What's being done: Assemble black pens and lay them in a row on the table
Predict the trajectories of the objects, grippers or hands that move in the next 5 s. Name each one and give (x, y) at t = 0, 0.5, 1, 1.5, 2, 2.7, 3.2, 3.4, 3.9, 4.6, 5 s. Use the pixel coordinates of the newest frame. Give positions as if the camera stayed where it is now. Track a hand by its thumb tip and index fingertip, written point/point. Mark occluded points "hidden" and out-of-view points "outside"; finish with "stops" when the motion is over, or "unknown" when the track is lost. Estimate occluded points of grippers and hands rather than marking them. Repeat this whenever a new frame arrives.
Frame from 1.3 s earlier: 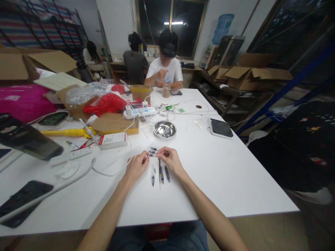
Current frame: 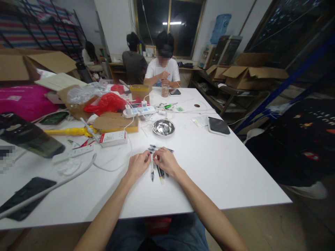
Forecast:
left hand: (149, 156)/(149, 157) (148, 157)/(148, 158) (149, 158)/(147, 160) (149, 158)/(150, 158) (152, 151)/(155, 153) (159, 151)/(160, 148) (152, 151)/(155, 153) (150, 152)/(154, 154) stops
right hand: (155, 160)/(154, 159) (158, 161)/(154, 159) (168, 150)/(165, 150) (165, 155)/(165, 154) (162, 155)/(165, 155) (162, 150)/(162, 150) (161, 150)/(160, 150) (161, 149)/(160, 153) (159, 151)/(157, 154) stops

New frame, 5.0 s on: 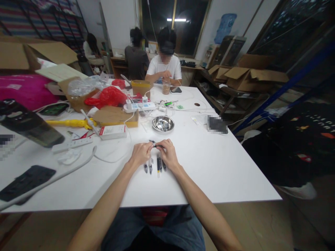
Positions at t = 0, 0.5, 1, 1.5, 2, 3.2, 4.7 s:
black gel pen: (155, 145) (154, 144) (156, 144) (155, 142) (145, 142) (149, 147) (142, 162)
thin black pen refill: hidden hidden hidden hidden (151, 140) (155, 144) (155, 164)
black pen cap: hidden hidden hidden hidden hidden (168, 154) (167, 165)
left hand: (151, 146)/(152, 150) (150, 146)/(153, 149) (155, 145)/(156, 146) (148, 143)/(151, 145) (141, 143)/(145, 146) (149, 147)/(150, 150) (145, 149)/(146, 148)
right hand: (157, 146)/(155, 147) (158, 146)/(156, 146) (157, 145)/(156, 145) (164, 142)/(163, 144) (158, 153)/(155, 155) (169, 154)/(167, 153) (152, 151)/(155, 152)

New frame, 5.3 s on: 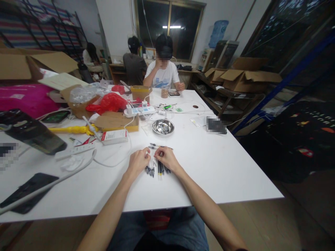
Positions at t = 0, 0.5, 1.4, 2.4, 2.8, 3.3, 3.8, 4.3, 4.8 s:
black gel pen: (147, 169) (148, 170) (140, 168) (144, 170) stops
black gel pen: (153, 148) (153, 148) (158, 148) (160, 149) (161, 146) (156, 145) stops
left hand: (147, 155)/(149, 153) (150, 155)/(152, 155) (143, 148)/(146, 150) (153, 145)/(154, 146) (156, 147)/(157, 146) (148, 146)/(151, 149) (147, 149)/(151, 152) stops
right hand: (155, 156)/(155, 156) (156, 157)/(155, 157) (166, 147)/(167, 149) (165, 151)/(164, 151) (166, 145)/(164, 146) (161, 144)/(159, 147) (160, 146)/(159, 149) stops

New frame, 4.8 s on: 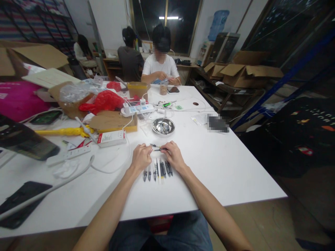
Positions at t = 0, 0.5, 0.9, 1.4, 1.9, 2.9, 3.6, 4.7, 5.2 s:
black gel pen: (157, 150) (157, 151) (155, 151) (155, 150) (157, 150) (147, 145) (149, 146) (152, 149) (153, 152)
thin black pen refill: hidden hidden hidden hidden hidden (154, 144) (156, 146) (159, 147) (158, 150)
left hand: (148, 151)/(150, 156) (151, 151)/(150, 158) (150, 150)/(148, 158) (150, 149)/(147, 157) (156, 151)/(154, 153) (146, 146)/(147, 151) (148, 148)/(148, 152) (151, 150)/(151, 155) (151, 153)/(151, 157)
right hand: (161, 150)/(160, 151) (162, 151)/(161, 152) (159, 153)/(157, 151) (163, 151)/(159, 149) (160, 151)/(159, 151) (161, 158)/(159, 160) (158, 159)/(155, 163) (172, 159)/(170, 161) (172, 157)/(170, 160)

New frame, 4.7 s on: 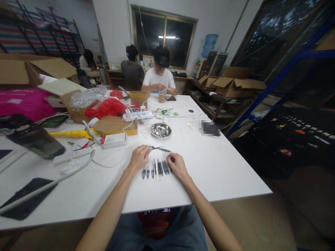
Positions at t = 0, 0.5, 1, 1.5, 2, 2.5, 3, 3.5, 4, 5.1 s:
black gel pen: (151, 149) (151, 151) (150, 150) (151, 152) (151, 151) (153, 150) (145, 144) (143, 156) (141, 167) (142, 171)
thin black pen refill: (157, 147) (157, 150) (157, 149) (157, 149) (157, 149) (158, 149) (161, 148) (155, 165) stops
left hand: (150, 150)/(150, 154) (150, 152)/(150, 157) (150, 151)/(150, 156) (151, 152)/(151, 156) (150, 151)/(150, 155) (153, 152)/(153, 156) (145, 148)/(149, 144) (145, 149)/(147, 148) (144, 153)/(147, 152) (147, 155)/(151, 154)
right hand: (169, 158)/(167, 160) (169, 157)/(167, 160) (174, 161)/(168, 161) (177, 168)/(171, 169) (177, 166)/(170, 169) (161, 150)/(160, 148) (164, 143)/(164, 143) (157, 160)/(154, 157) (158, 162)/(155, 159) (165, 149)/(166, 145)

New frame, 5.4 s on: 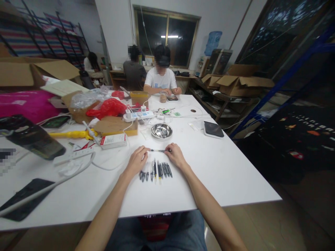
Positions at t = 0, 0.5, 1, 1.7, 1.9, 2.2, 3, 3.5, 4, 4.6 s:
left hand: (147, 153)/(151, 151) (153, 148)/(154, 151) (146, 150)/(147, 155) (148, 152)/(148, 156) (149, 152)/(149, 156) (148, 152)/(149, 157) (148, 152)/(148, 157) (148, 152)/(148, 158) (152, 151)/(153, 152) (146, 153)/(152, 153)
right hand: (165, 152)/(165, 151) (164, 146)/(162, 154) (158, 149)/(156, 149) (159, 151)/(157, 149) (159, 149)/(158, 154) (158, 151)/(155, 151) (157, 152)/(155, 153) (157, 154)/(155, 153) (160, 150)/(158, 151) (161, 153)/(158, 152)

